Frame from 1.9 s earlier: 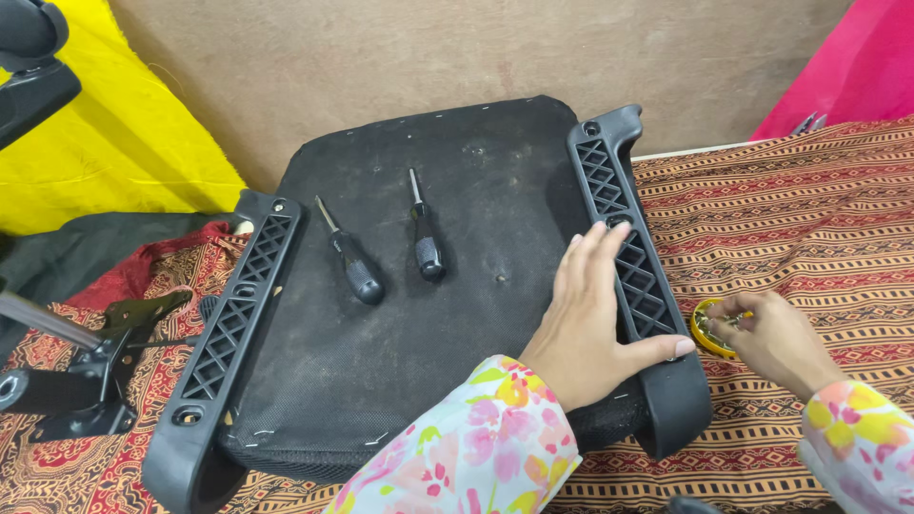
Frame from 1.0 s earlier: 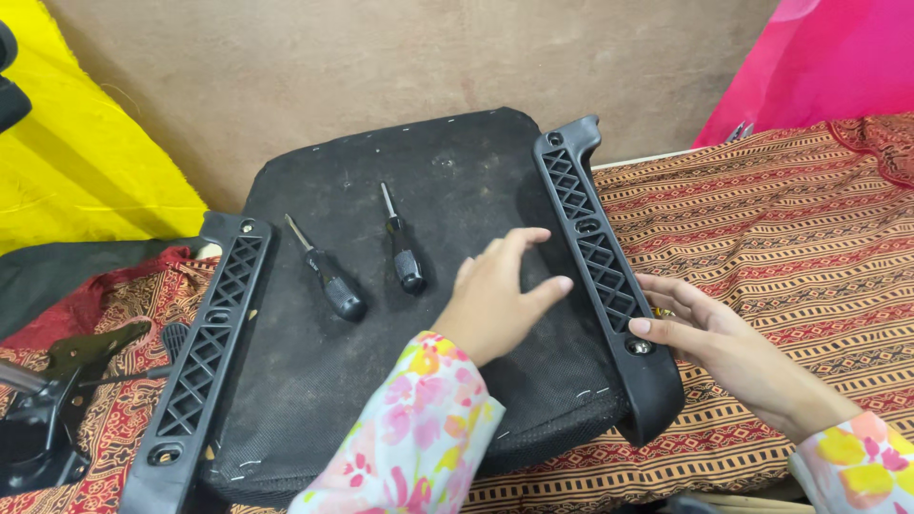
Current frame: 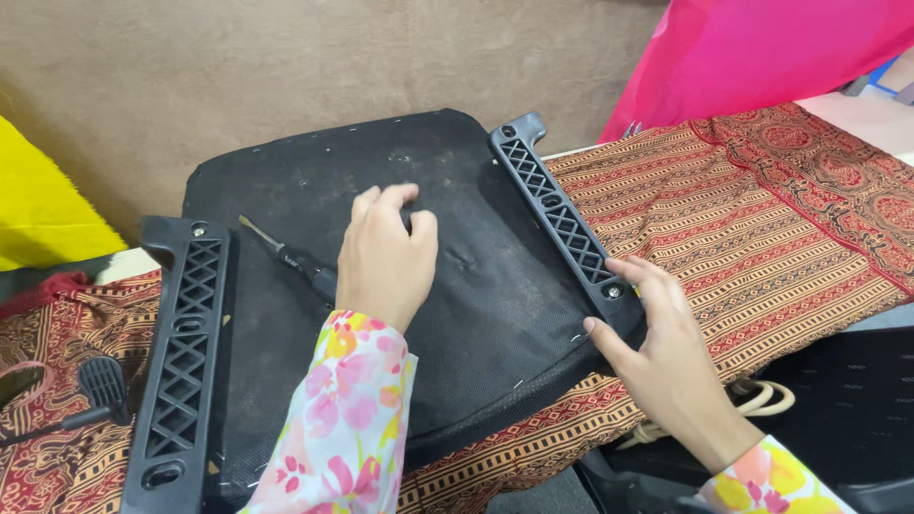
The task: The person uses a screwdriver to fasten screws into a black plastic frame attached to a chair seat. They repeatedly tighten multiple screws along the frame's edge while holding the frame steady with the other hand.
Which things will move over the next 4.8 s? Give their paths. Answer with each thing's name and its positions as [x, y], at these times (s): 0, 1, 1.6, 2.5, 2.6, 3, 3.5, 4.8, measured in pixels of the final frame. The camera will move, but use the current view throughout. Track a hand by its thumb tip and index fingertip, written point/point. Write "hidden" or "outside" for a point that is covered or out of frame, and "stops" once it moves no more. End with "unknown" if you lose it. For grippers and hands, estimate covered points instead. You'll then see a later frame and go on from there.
small glossy black screwdriver: [407, 218] [678, 188] [697, 180] [687, 183] [684, 184] [684, 183] [687, 177] [709, 209]
left hand: [421, 210]/[410, 190] [611, 262]/[603, 243] [615, 250]/[600, 258] stops
right hand: [589, 323]/[612, 259] [740, 61]/[693, 120] [783, 71]/[731, 143] [772, 77]/[721, 145] [766, 75]/[717, 147] [768, 71]/[715, 140] [750, 52]/[701, 79] [810, 54]/[755, 96]

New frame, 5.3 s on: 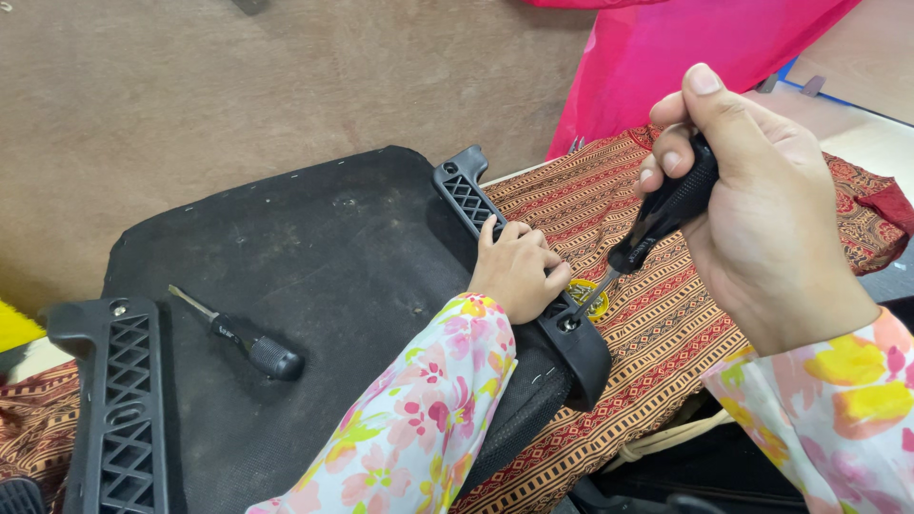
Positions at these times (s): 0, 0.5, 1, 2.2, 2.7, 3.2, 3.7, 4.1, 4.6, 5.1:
small glossy black screwdriver: [643, 234] [631, 232] [599, 231] [445, 302] [452, 277] [458, 252] stops
large black flathead screwdriver: [238, 336] [238, 336] [238, 336] [207, 325] [414, 313] [547, 272] [666, 223] [672, 192] [664, 224] [658, 237]
left hand: [565, 269]/[555, 275] [567, 273]/[555, 277] [567, 270]/[551, 278] [286, 328]/[251, 283] [418, 270]/[367, 205] [515, 192]/[524, 178] [598, 294]/[571, 297] [598, 295]/[573, 303] [602, 278]/[558, 290] [595, 279]/[559, 294]
right hand: [709, 73]/[660, 119] [672, 67]/[679, 147] [604, 94]/[586, 134] [469, 350]/[464, 330] [442, 357]/[426, 259] [558, 285]/[546, 242] [643, 150]/[632, 149] [658, 115]/[664, 112] [635, 140]/[647, 160] [631, 157]/[634, 182]

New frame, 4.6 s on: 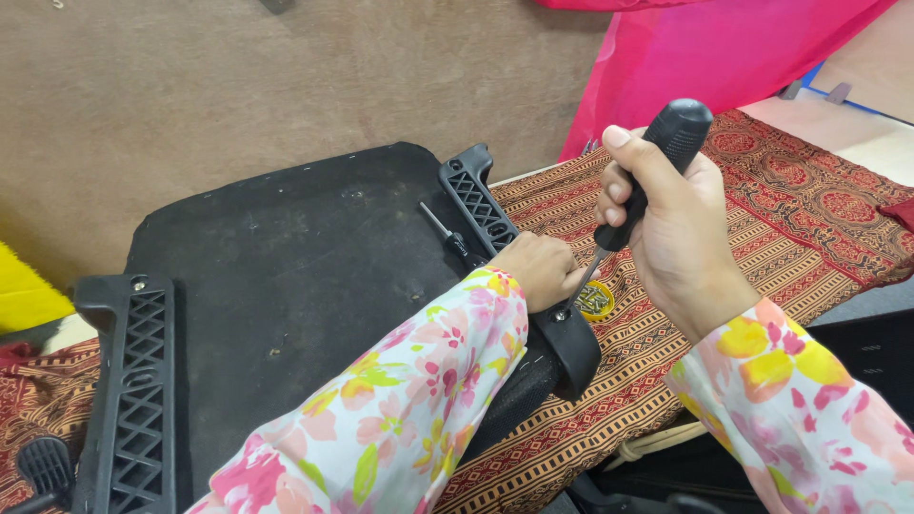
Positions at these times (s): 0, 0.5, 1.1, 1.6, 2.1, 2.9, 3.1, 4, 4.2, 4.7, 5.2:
large black flathead screwdriver: [628, 211] [623, 215] [590, 198] [606, 205] [570, 171] [542, 142] [540, 138] [566, 160] [557, 159] [568, 180] [607, 208]
left hand: [598, 274]/[556, 286] [592, 275]/[558, 290] [596, 279]/[561, 286] [596, 279]/[562, 293] [593, 282]/[559, 291] [593, 286]/[562, 291] [594, 287]/[561, 292] [596, 289]/[560, 297] [594, 291]/[561, 291] [588, 289]/[556, 299] [552, 300]/[575, 286]
right hand: [616, 139]/[628, 158] [612, 154]/[616, 178] [566, 151]/[572, 148] [594, 134]/[629, 117] [567, 130]/[592, 106] [544, 143]/[560, 139] [543, 145]/[557, 140] [575, 155]/[586, 148] [561, 168]/[576, 163] [586, 135]/[599, 168] [691, 105]/[649, 138]

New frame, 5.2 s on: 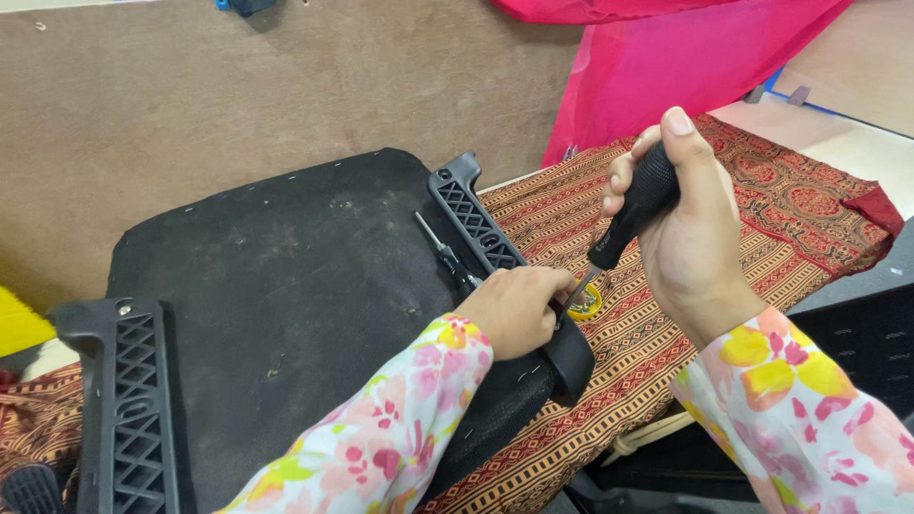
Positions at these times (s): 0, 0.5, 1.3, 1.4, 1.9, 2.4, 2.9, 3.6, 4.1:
large black flathead screwdriver: [623, 228] [614, 244] [597, 262] [598, 259] [611, 263] [599, 259] [581, 256] [581, 272] [613, 247]
left hand: [550, 308]/[572, 293] [595, 392]/[557, 295] [564, 331]/[562, 303] [564, 330]/[564, 300] [564, 331]/[562, 309] [565, 335]/[558, 321] [563, 333]/[558, 310] [563, 329]/[556, 316] [569, 328]/[558, 314]
right hand: [685, 120]/[644, 151] [656, 135]/[627, 166] [598, 179]/[580, 203] [596, 179]/[579, 203] [614, 181]/[592, 201] [604, 180]/[575, 210] [578, 182]/[553, 211] [571, 206]/[548, 221] [613, 156]/[587, 141]

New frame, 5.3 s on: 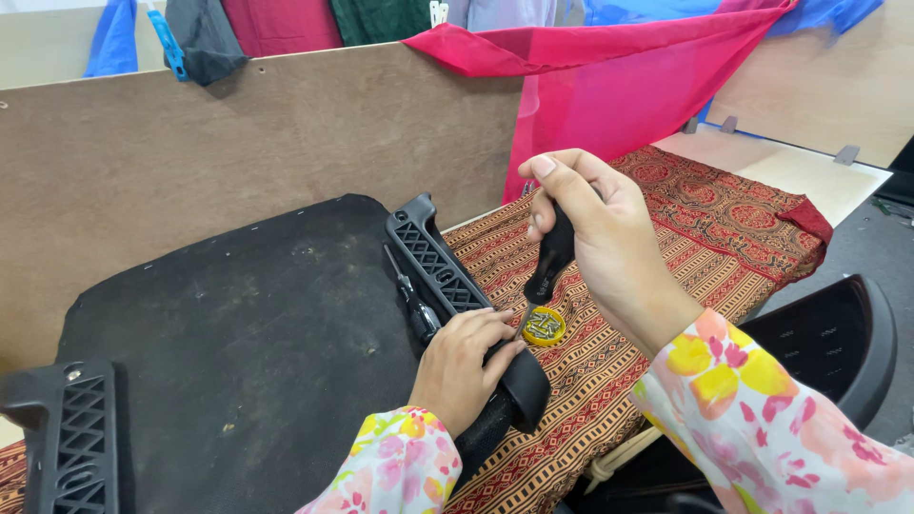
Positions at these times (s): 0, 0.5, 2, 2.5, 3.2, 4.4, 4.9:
large black flathead screwdriver: [550, 264] [555, 261] [550, 271] [537, 264] [532, 273] [569, 300] [544, 376]
left hand: [520, 347]/[508, 337] [513, 346]/[514, 328] [524, 348]/[513, 337] [523, 346]/[512, 338] [523, 346]/[511, 339] [521, 342]/[517, 331] [495, 337]/[496, 297]
right hand: [548, 164]/[527, 176] [559, 150]/[537, 172] [539, 163]/[517, 181] [525, 153]/[504, 179] [506, 151]/[509, 147] [512, 300]/[512, 314] [490, 371]/[487, 356]

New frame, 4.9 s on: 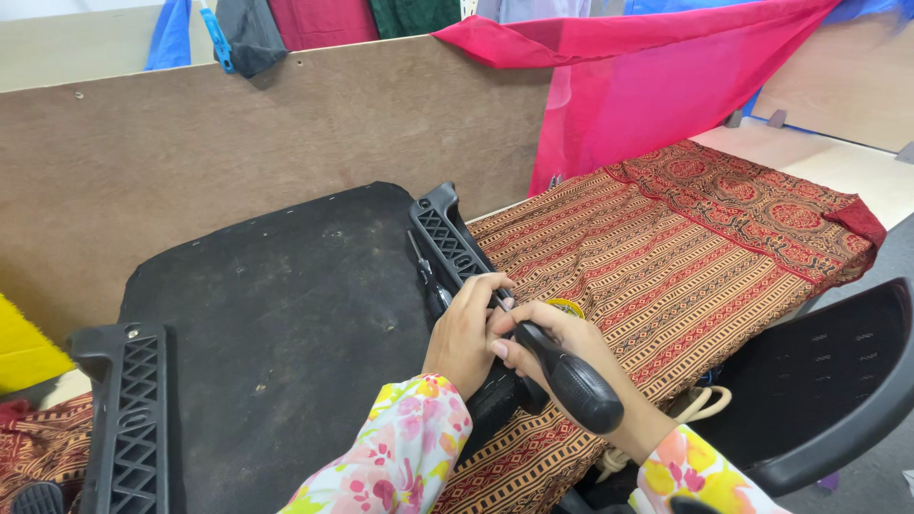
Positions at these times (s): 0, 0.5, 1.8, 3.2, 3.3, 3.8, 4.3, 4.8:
large black flathead screwdriver: [547, 354] [563, 321] [563, 309] [603, 276] [602, 274] [588, 280] [576, 278] [564, 267]
left hand: [504, 318]/[506, 280] [501, 299]/[500, 273] [537, 301]/[540, 287] [512, 316]/[496, 291] [508, 320]/[500, 289] [504, 327]/[517, 322] [501, 328]/[511, 331] [501, 328]/[512, 328]
right hand: [495, 347]/[494, 333] [528, 314]/[536, 278] [563, 331]/[548, 309] [601, 251]/[628, 220] [598, 253]/[624, 221] [583, 248]/[608, 221] [578, 252]/[586, 219] [567, 246]/[578, 212]

